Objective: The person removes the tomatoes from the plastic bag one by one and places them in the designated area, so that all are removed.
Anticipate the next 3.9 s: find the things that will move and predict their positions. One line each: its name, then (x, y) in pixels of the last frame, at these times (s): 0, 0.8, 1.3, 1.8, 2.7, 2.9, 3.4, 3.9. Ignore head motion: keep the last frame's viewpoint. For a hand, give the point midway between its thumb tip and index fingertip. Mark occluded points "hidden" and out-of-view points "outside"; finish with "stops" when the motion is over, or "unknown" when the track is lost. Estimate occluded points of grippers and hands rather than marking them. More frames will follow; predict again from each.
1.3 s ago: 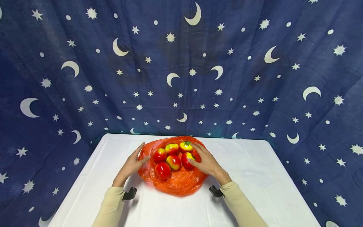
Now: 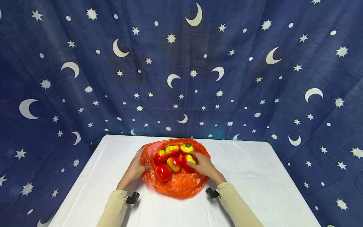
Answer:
red and yellow tomato: (189, 163) (189, 163) (190, 160) (191, 157) (199, 151) (201, 150) (209, 148) (214, 149)
right hand: (190, 159) (188, 160) (189, 159) (190, 156) (198, 150) (200, 149) (208, 148) (215, 148)

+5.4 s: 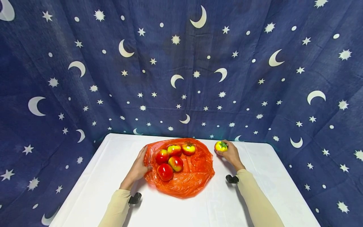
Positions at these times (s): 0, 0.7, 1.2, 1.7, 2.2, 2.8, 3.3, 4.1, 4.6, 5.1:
right hand: (222, 147) (222, 147) (223, 146) (221, 143) (212, 145) (201, 152) (194, 156) (183, 160) (179, 163) (177, 164)

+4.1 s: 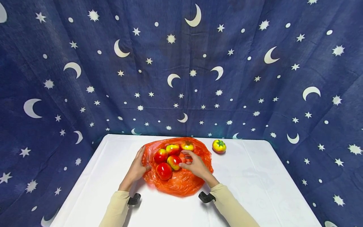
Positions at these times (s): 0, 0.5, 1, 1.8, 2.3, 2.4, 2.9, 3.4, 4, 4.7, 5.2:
red and yellow tomato: (174, 163) (174, 163) (174, 163) (176, 160) (177, 159) (177, 159) (180, 157) (188, 155) (196, 153) (205, 151) (210, 150)
right hand: (181, 159) (177, 162) (176, 163) (177, 161) (178, 159) (178, 159) (181, 157) (190, 155) (199, 154) (208, 150) (214, 150)

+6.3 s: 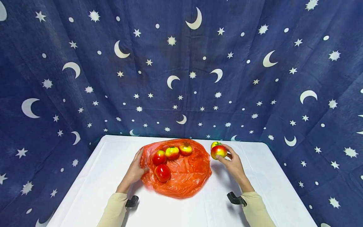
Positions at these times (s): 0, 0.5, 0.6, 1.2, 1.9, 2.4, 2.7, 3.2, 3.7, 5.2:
red and yellow tomato: (219, 153) (224, 153) (226, 153) (232, 153) (235, 153) (235, 154) (236, 153) (235, 151) (233, 151) (230, 147)
right hand: (221, 151) (227, 151) (228, 151) (235, 151) (237, 150) (237, 151) (238, 149) (236, 148) stops

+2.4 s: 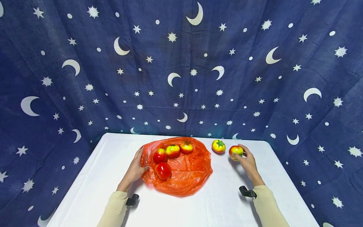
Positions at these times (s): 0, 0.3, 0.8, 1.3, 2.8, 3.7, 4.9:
red and yellow tomato: (236, 153) (237, 152) (236, 150) (234, 149) (231, 146) stops
right hand: (238, 149) (239, 148) (237, 146) (236, 146) (236, 145) (232, 139) (211, 145)

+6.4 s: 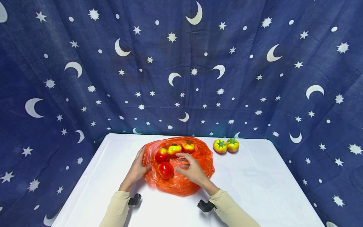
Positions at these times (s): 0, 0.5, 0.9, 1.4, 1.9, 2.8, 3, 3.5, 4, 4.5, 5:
mostly red tomato: (166, 170) (166, 170) (166, 170) (166, 169) (165, 170) (170, 165) (172, 164) (177, 161) (186, 156) (193, 154) (197, 155)
right hand: (176, 162) (171, 165) (168, 167) (166, 170) (166, 170) (172, 165) (174, 165) (179, 160) (188, 155) (194, 153) (199, 154)

